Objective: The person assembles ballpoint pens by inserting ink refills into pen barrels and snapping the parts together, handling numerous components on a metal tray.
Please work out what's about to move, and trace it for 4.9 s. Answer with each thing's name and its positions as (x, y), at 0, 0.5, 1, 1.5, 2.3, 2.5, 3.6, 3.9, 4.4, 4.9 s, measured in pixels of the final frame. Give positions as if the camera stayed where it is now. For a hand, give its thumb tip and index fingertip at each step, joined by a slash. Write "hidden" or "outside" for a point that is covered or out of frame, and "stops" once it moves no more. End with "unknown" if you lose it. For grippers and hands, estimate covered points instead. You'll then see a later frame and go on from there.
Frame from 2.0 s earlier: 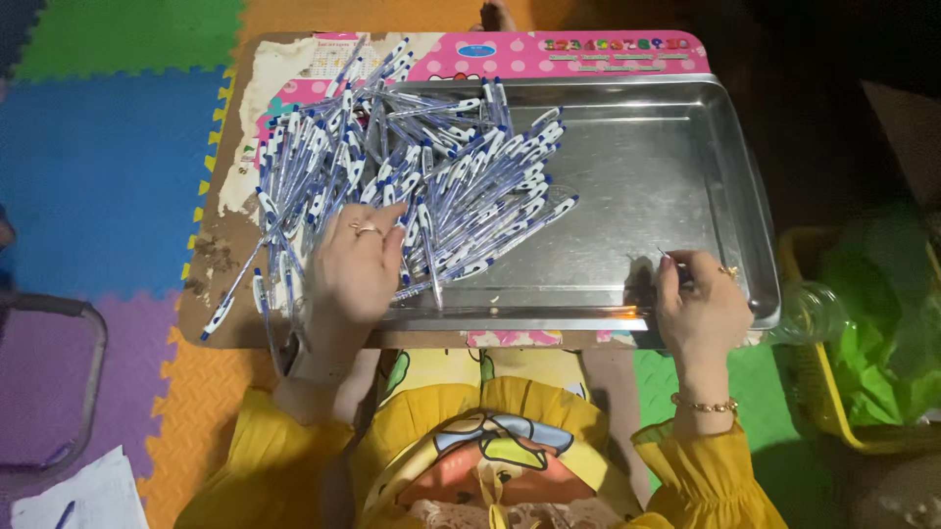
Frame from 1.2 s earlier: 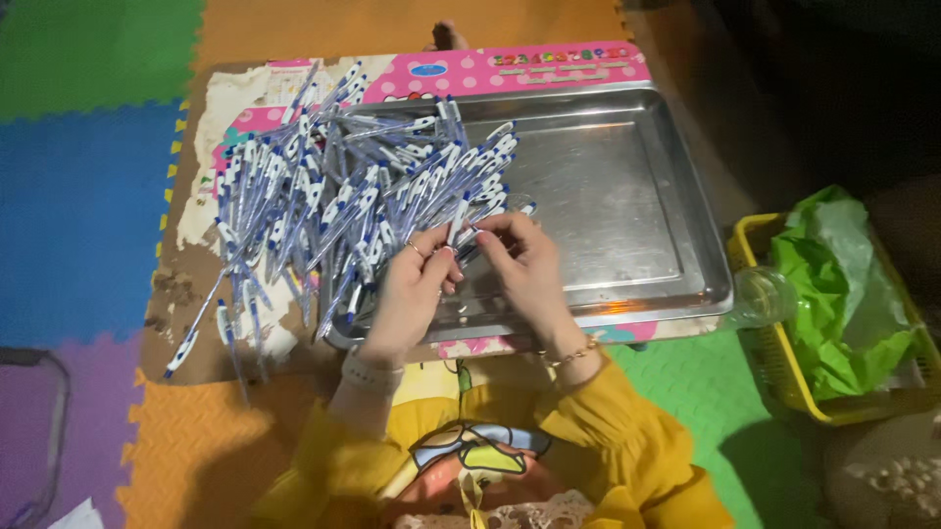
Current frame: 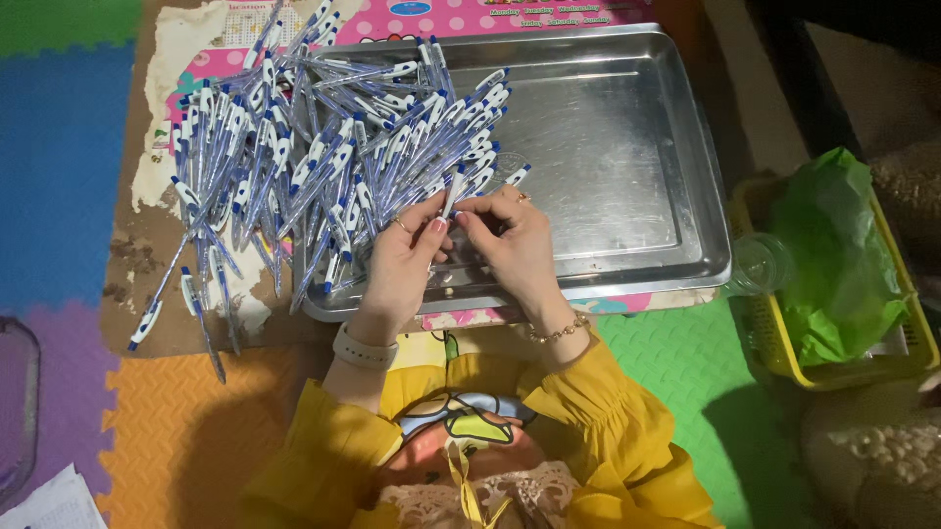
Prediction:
clear pen barrel with white clip: (448, 201) (452, 202) (448, 206) (472, 218) (446, 226) (435, 223) (520, 230) (526, 234) (518, 192) (522, 188)
blue pen plunger: hidden hidden hidden hidden (562, 180) (570, 179) (649, 157) (598, 200) (624, 230) (598, 180)
thin blue ink refill: hidden hidden hidden hidden (502, 205) (510, 202) (598, 181) (578, 228) (592, 235) (584, 173)
small blue pin tool: (456, 213) (459, 212) (493, 199) (526, 187) (596, 202) (596, 203) (687, 191) (626, 199) (628, 186) (630, 172)
left hand: (441, 223)/(443, 195) (441, 220)/(444, 190) (437, 222)/(443, 193) (448, 230)/(470, 215) (421, 246)/(435, 221) (407, 238)/(418, 215) (493, 240)/(490, 228) (492, 243)/(488, 240) (523, 224)/(524, 211) (523, 218)/(523, 205)
right hand: (460, 216)/(459, 207) (461, 212)/(461, 205) (479, 194)/(475, 186) (504, 184)/(492, 183) (582, 175)/(572, 168) (584, 177)/(570, 172) (634, 176)/(629, 170) (610, 213)/(612, 202) (621, 242)/(620, 224) (605, 202)/(607, 180)

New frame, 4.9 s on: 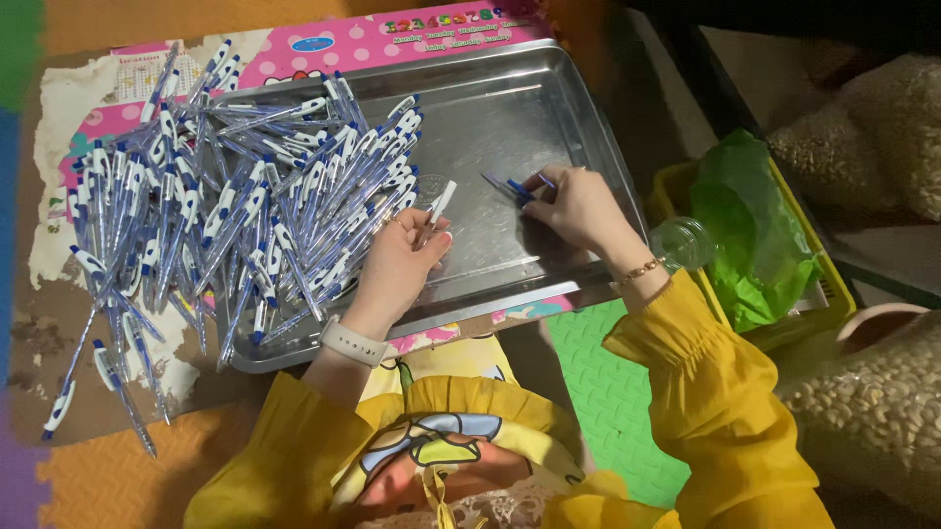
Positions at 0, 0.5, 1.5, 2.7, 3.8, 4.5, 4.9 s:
clear pen barrel with white clip: (435, 212) (438, 217) (496, 144) (495, 153) stops
blue pen plunger: (520, 190) (542, 133) (552, 129) stops
thin blue ink refill: (500, 187) (523, 133) (518, 144) stops
small blue pin tool: (545, 179) (557, 155) (514, 150) (354, 172) (405, 237) (392, 252) (387, 246)
left hand: (447, 238)/(446, 225) (444, 244)/(444, 234) (476, 256)/(479, 219) (308, 288)/(318, 254) (363, 282)/(357, 272) (363, 262)/(355, 258) (351, 256)/(363, 246)
right hand: (527, 211)/(526, 190) (535, 174)/(537, 161) (483, 160)/(487, 173) (340, 208)/(342, 168) (408, 243)/(415, 246) (396, 257)/(396, 249) (392, 251)/(392, 243)

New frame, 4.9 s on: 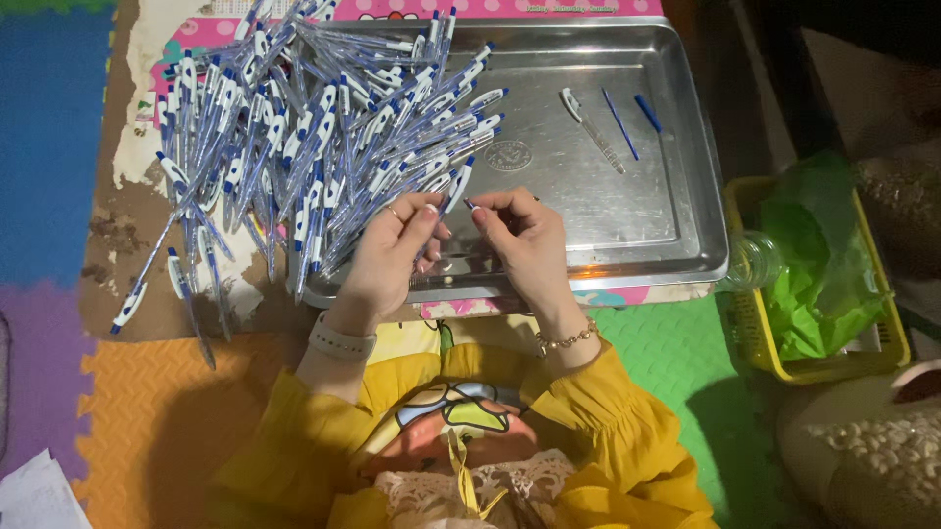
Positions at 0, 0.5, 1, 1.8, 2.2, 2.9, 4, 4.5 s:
clear pen barrel with white clip: (453, 195) (443, 193) (453, 198) (465, 211) (464, 221) (447, 207) (382, 249) (445, 233)
blue pen plunger: hidden hidden hidden hidden hidden (478, 220) (489, 216) (516, 227)
thin blue ink refill: hidden hidden hidden hidden hidden hidden (454, 219) (487, 230)
small blue pin tool: (470, 206) (457, 206) (462, 212) (517, 203) (541, 199) (539, 197) (508, 221) hidden
left hand: (430, 210)/(441, 202) (423, 210)/(439, 207) (434, 217)/(442, 207) (447, 227)/(452, 209) (436, 235)/(453, 221) (442, 199)/(428, 191) (371, 246)/(350, 261) (433, 253)/(435, 243)
right hand: (475, 211)/(476, 204) (461, 211)/(463, 203) (463, 216)/(462, 206) (483, 196)/(476, 186) (506, 183)/(484, 180) (486, 188)/(461, 194) (477, 223)/(485, 220) (504, 240)/(511, 234)

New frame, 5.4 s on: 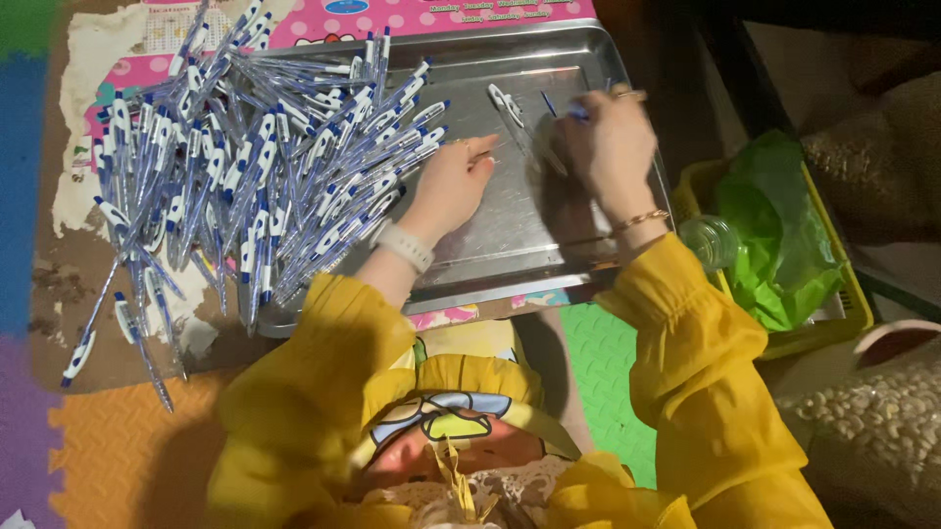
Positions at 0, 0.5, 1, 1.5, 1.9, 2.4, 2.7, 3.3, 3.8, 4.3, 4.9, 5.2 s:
clear pen barrel with white clip: (525, 123) (504, 77) (512, 101) stops
clear pen barrel with white clip: (513, 122) (495, 70) (491, 102) stops
clear pen barrel with white clip: hidden hidden hidden hidden (371, 215) (356, 202) (361, 209) (367, 208) (373, 212) (375, 209) (389, 235) (403, 233)
blue pen plunger: (578, 115) (576, 134) stops
thin blue ink refill: (546, 160) (605, 117) stops
small blue pin tool: hidden hidden (366, 226) (372, 257) (372, 257) (373, 220) (347, 238) (361, 233) (372, 235) (373, 232) (419, 198) (444, 193)
left hand: (485, 162)/(497, 138) (418, 393)/(419, 370) (406, 363)/(388, 379) (435, 396)/(426, 404) (369, 253)/(365, 224) (340, 231)/(359, 206) (343, 232)/(365, 211) (351, 236)/(362, 211) (352, 242)/(366, 211) (366, 241)/(366, 213) (376, 249)/(392, 218) (375, 255)/(398, 228)
right hand: (563, 121)/(574, 107) (515, 97)/(521, 107) (392, 226)/(379, 216) (395, 211)/(402, 213) (394, 241)/(395, 228) (392, 219)/(385, 219) (374, 236)/(370, 225) (382, 230)/(373, 220) (389, 231)/(379, 225) (390, 227)/(382, 220) (413, 197)/(417, 204) (472, 173)/(456, 171)

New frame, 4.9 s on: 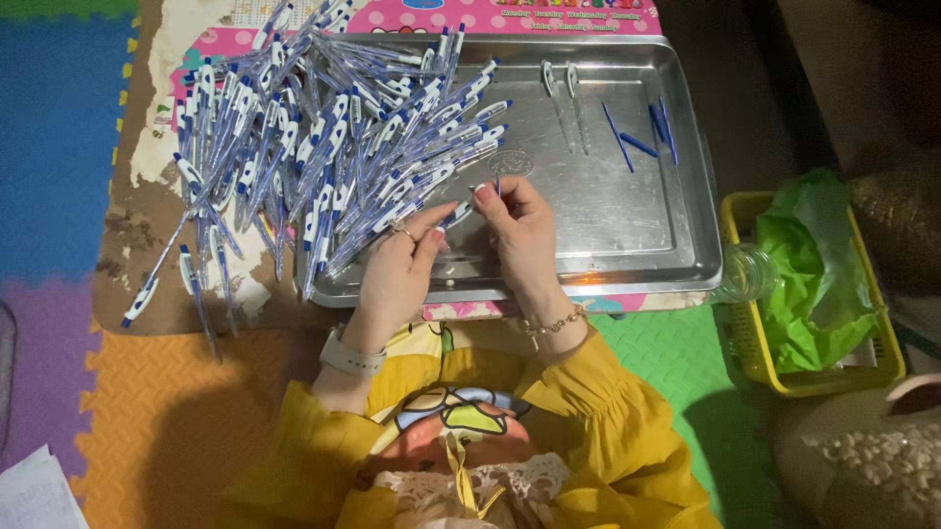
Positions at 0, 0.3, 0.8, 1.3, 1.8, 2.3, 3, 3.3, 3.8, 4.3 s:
clear pen barrel with white clip: (451, 220) (463, 221) (416, 234) (401, 230) (445, 251) (423, 250) (412, 238) (437, 230) (513, 203) (539, 101)
blue pen plunger: hidden (504, 190) (504, 199) (513, 196) (515, 180) (494, 182) (551, 169) (646, 157) (626, 134) (626, 134)
thin blue ink refill: hidden hidden (463, 216) (461, 224) (461, 221) (443, 212) (516, 205) (640, 166) stops
small blue pin tool: (498, 185) (519, 184) (549, 183) (562, 180) (538, 193) (523, 203) (579, 194) (562, 204) (533, 220) hidden
left hand: (438, 232)/(456, 205) (434, 238)/(459, 215) (400, 232)/(387, 255) (393, 214)/(360, 250) (431, 242)/(425, 248) (412, 248)/(412, 245) (410, 257)/(414, 227) (437, 262)/(441, 216) (494, 246)/(494, 220) (411, 247)/(413, 235)
right hand: (480, 187)/(481, 195) (539, 171)/(522, 168) (537, 177)/(520, 177) (550, 175)/(531, 169) (503, 186)/(496, 177) (468, 192)/(470, 201) (532, 178)/(535, 188) (635, 174)/(641, 174) (499, 216)/(506, 222) (536, 101)/(556, 107)

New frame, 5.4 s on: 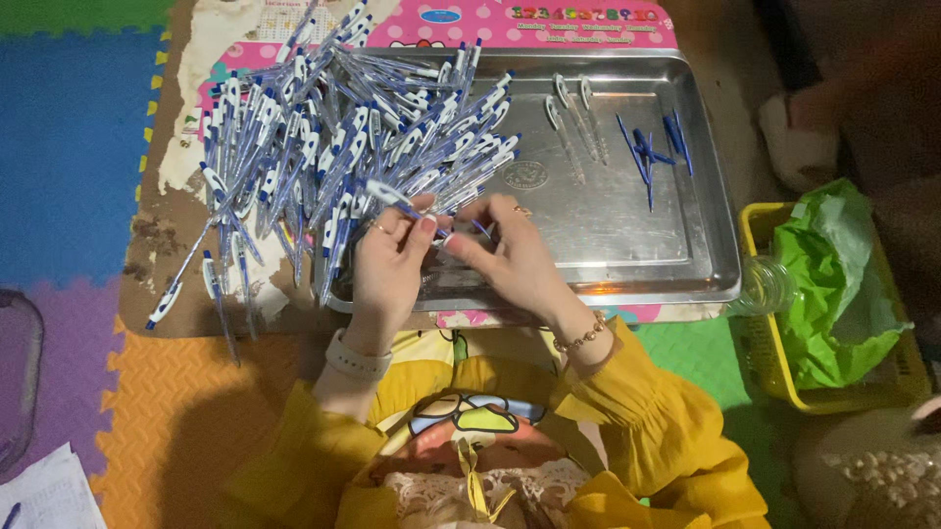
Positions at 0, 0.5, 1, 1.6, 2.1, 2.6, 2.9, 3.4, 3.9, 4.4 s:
clear pen barrel with white clip: (412, 212) (436, 221) (435, 218) (442, 226) (440, 211) (461, 223) (466, 231) (449, 233) (404, 247) (398, 247)
blue pen plunger: hidden hidden hidden hidden hidden (517, 176) (522, 191) (479, 228) (491, 233) (505, 228)
thin blue ink refill: hidden hidden hidden hidden hidden hidden hidden hidden (457, 241) (474, 233)
small blue pin tool: (476, 228) (453, 212) (448, 217) (478, 209) (502, 203) (533, 203) (551, 203) (514, 225) (513, 224) (525, 228)
left hand: (435, 220)/(435, 201) (443, 235)/(432, 192) (443, 239)/(439, 189) (446, 246)/(444, 199) (433, 239)/(437, 202) (439, 242)/(458, 217) (447, 250)/(455, 230) (429, 222)/(420, 234) (393, 262)/(380, 250) (393, 223)/(356, 252)
right hand: (449, 245)/(464, 222) (457, 212)/(458, 208) (456, 214)/(448, 211) (456, 213)/(448, 215) (473, 198)/(464, 184) (541, 159)/(519, 156) (512, 191)/(521, 204) (472, 243)/(472, 230) (489, 248)/(496, 240) (508, 241)/(510, 231)

